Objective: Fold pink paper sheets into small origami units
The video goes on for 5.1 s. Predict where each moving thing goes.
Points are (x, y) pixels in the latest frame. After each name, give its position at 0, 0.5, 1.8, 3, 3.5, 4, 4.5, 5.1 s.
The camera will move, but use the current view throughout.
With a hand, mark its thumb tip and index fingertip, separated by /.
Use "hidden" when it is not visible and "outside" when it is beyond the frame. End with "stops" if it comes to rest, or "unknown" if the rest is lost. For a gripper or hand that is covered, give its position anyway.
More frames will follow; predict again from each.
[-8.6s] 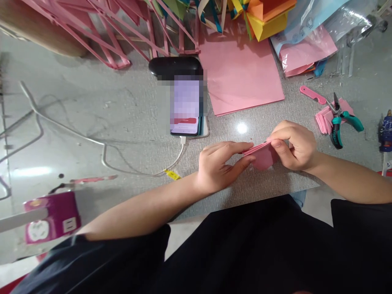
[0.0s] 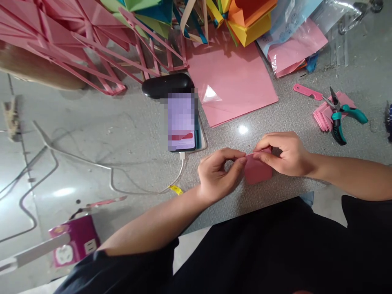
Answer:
folded pink paper sheet: (258, 167) (258, 170) (259, 172) (249, 130) (248, 130) (241, 129) (256, 137) (250, 140)
left hand: (244, 157)/(245, 158) (248, 161)/(245, 167) (254, 165)/(242, 178) (250, 158)/(246, 166) (251, 154)/(251, 163) (246, 152)/(248, 161) (259, 168)/(222, 136) (249, 171)/(235, 132)
right hand: (251, 155)/(255, 158) (254, 158)/(259, 162) (251, 158)/(261, 169) (252, 136)/(275, 139) (247, 157)/(259, 150) (261, 122)/(269, 131) (251, 145)/(260, 140) (252, 161)/(249, 131)

